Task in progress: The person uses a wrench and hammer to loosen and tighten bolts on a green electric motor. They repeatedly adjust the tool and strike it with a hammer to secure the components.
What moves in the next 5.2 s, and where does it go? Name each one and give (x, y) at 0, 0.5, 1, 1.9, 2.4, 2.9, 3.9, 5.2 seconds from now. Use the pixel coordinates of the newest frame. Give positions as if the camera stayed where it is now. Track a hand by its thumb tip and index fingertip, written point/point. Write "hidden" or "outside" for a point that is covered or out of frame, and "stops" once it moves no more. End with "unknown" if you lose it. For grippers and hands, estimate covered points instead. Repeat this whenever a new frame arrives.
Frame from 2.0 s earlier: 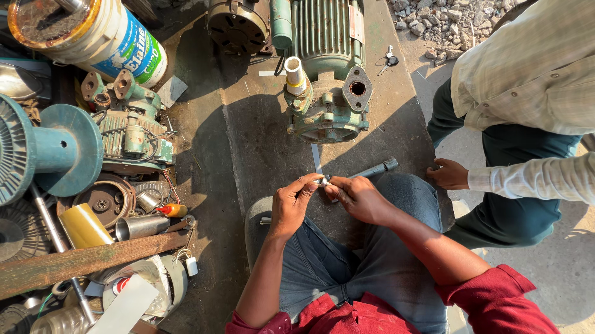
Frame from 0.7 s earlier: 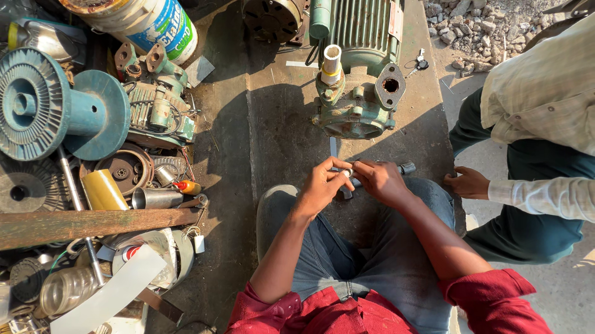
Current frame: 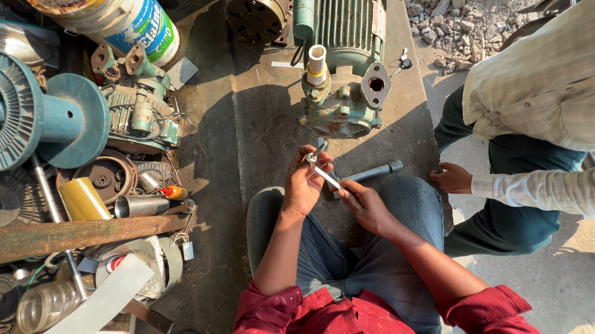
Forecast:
silver offset ring wrench: (331, 181) (361, 132) (313, 191) (316, 130) (320, 138) (302, 149) (320, 140) (340, 139)
dark hex bolt: (321, 148) (323, 146) (257, 214) (278, 114) (293, 101) (263, 113) hidden (261, 178)
left hand: (305, 154)/(313, 147) (277, 152)/(292, 146) (276, 151)/(293, 147) (267, 153)/(286, 145) (266, 153)/(284, 144) (264, 152)/(282, 143) (263, 146)/(282, 136) (303, 130)/(300, 120)
right hand: (339, 192)/(333, 190) (371, 146)/(384, 147) (343, 168)/(336, 161) (345, 155)/(322, 137) (327, 155)/(333, 158) (318, 156)/(324, 166) (331, 150)/(335, 165) (355, 145)/(359, 143)

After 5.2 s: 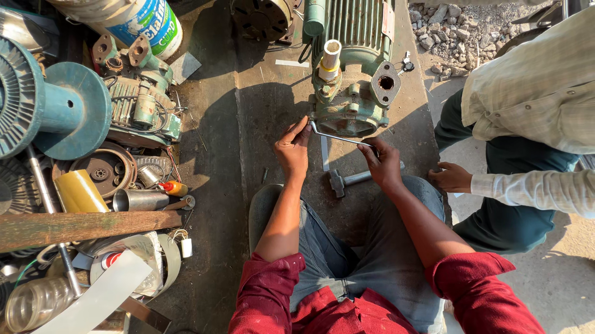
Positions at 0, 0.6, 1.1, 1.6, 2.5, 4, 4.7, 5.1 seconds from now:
silver offset ring wrench: (344, 139) (344, 119) (343, 117) (342, 118) (344, 115) (273, 112) stops
metal-handled hammer: (359, 178) (359, 178) (359, 178) (359, 178) (359, 178) (350, 157) (349, 153) (345, 172)
left hand: (309, 128)/(306, 117) (309, 125)/(303, 113) (311, 126)/(310, 108) (307, 122)/(309, 106) (335, 135)/(339, 112) (298, 124)/(292, 117) (297, 120)/(290, 115) (298, 102)/(303, 96)
right hand: (359, 145)/(363, 143) (353, 116)/(365, 108) (351, 113)/(358, 104) (353, 113)/(353, 107) (337, 125)/(339, 122) (336, 167)/(323, 151) (338, 160)/(321, 144) (331, 178)/(325, 168)

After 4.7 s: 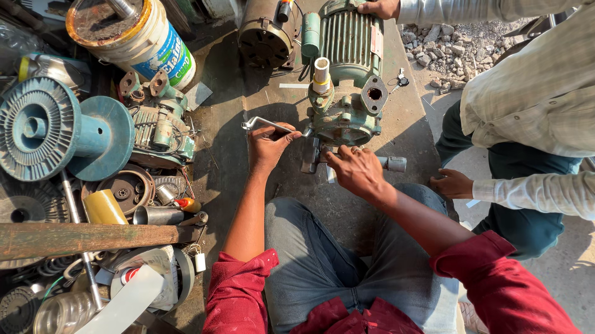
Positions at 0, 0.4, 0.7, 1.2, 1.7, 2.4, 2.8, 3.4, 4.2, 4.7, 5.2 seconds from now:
silver offset ring wrench: (274, 125) (276, 125) (276, 126) (277, 131) (277, 133) (277, 146) (328, 154) (321, 133) (344, 146) (337, 135) (303, 156)
metal-handled hammer: (349, 161) (349, 182) (350, 186) (346, 182) (337, 174) stops
left hand: (298, 132)/(291, 128) (298, 117)/(303, 111) (297, 117)/(306, 108) (297, 127)/(310, 117) (302, 128)/(314, 119) (297, 132)/(306, 126) (356, 214)/(352, 191) (284, 156)/(283, 147) (315, 148)/(319, 145) (314, 145)/(316, 137) (256, 168)/(255, 166)
right hand: (339, 168)/(322, 154) (335, 188)/(329, 179) (327, 180)/(323, 174) (211, 131)/(232, 117) (194, 120)/(216, 113) (216, 153)/(241, 159) (318, 170)/(317, 167) (313, 151)/(329, 122) (350, 149)/(369, 148) (340, 131)/(352, 128) (263, 177)/(259, 159)

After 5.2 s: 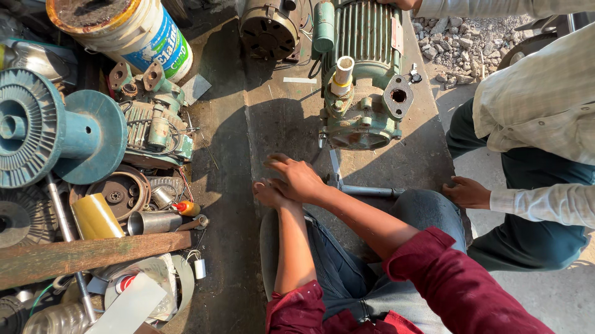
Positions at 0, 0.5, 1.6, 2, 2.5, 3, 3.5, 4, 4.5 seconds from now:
silver offset ring wrench: (312, 160) (368, 149) (336, 159) (351, 158) (359, 151) (357, 153) (360, 156) (364, 155) (283, 140)
left hand: (261, 170)/(259, 167) (329, 149)/(327, 143) (329, 148)/(333, 151) (348, 151)/(343, 145) (354, 152)/(349, 144) (351, 149)/(355, 146) (351, 152)/(356, 150) (349, 150)/(359, 153) (229, 191)/(237, 178)
right hand: (270, 181)/(265, 162) (397, 149)/(382, 149) (338, 166)/(344, 166) (354, 159)/(368, 169) (361, 154)/(377, 163) (357, 156)/(377, 162) (355, 160)/(375, 167) (367, 161)/(383, 161) (295, 172)/(300, 134)

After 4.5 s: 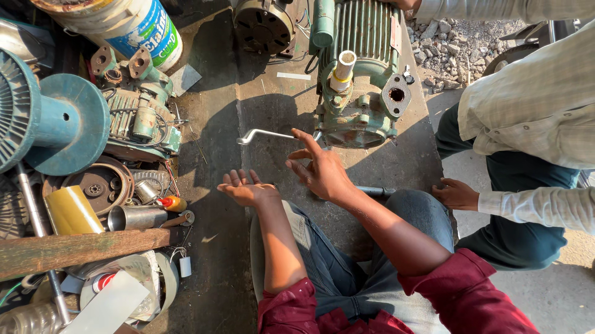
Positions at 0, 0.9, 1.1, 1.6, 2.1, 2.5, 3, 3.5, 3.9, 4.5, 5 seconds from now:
silver offset ring wrench: (279, 135) (355, 150) (360, 145) (312, 157) (366, 148) (272, 138) (322, 157) (349, 159) (327, 144) (339, 158) (357, 142)
dark hex bolt: (318, 135) (319, 135) (320, 135) (318, 137) (318, 136) (317, 136) (316, 135) (317, 135) (310, 147) (317, 135) (318, 136)
left hand: (219, 186)/(228, 173) (322, 143)/(320, 136) (318, 142)/(320, 138) (221, 180)/(221, 172) (317, 140)/(323, 144) (240, 165)/(247, 156) (311, 145)/(307, 135) (315, 138)/(315, 133) (270, 145)/(278, 135) (265, 153)/(255, 145) (311, 138)/(309, 130)
right hand: (290, 167)/(296, 129) (350, 154)/(366, 152) (377, 150)/(380, 142) (293, 177)/(298, 152) (375, 148)/(361, 148) (286, 159)/(291, 130) (313, 154)/(324, 146) (322, 150)/(329, 147) (337, 154)/(346, 149) (314, 167)/(319, 155) (367, 137)/(358, 138)

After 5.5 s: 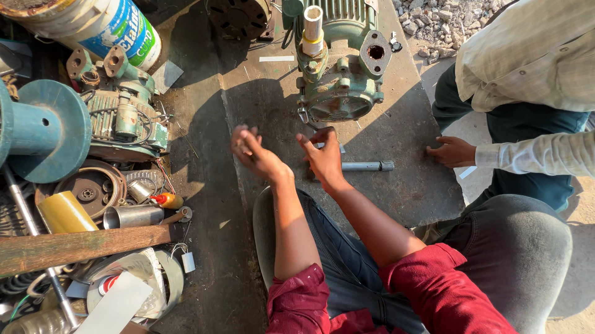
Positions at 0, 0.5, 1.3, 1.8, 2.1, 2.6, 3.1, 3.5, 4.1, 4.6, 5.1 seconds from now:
silver offset ring wrench: (319, 133) (327, 131) (271, 132) (353, 116) (347, 125) (349, 135) (379, 120) (379, 129) (383, 128) (347, 143) (324, 158)
dark hex bolt: (301, 111) (303, 111) (300, 113) (303, 119) (306, 131) (303, 147) (325, 143) hidden hidden hidden hidden
left hand: (244, 134)/(242, 129) (309, 114)/(300, 106) (225, 157)/(211, 160) (300, 114)/(303, 115) (297, 117)/(311, 120) (290, 122)/(295, 112) (311, 125)/(326, 125) (316, 130)/(326, 132) (311, 130)/(323, 135) (276, 127)/(292, 129) (277, 127)/(292, 135)
right hand: (296, 137)/(312, 135) (320, 133)/(330, 130) (287, 157)/(299, 159) (339, 117)/(340, 109) (337, 122)/(332, 132) (365, 118)/(348, 133) (412, 97)/(387, 115) (412, 106)/(387, 128) (413, 101)/(390, 132) (396, 106)/(387, 111) (334, 161)/(347, 158)

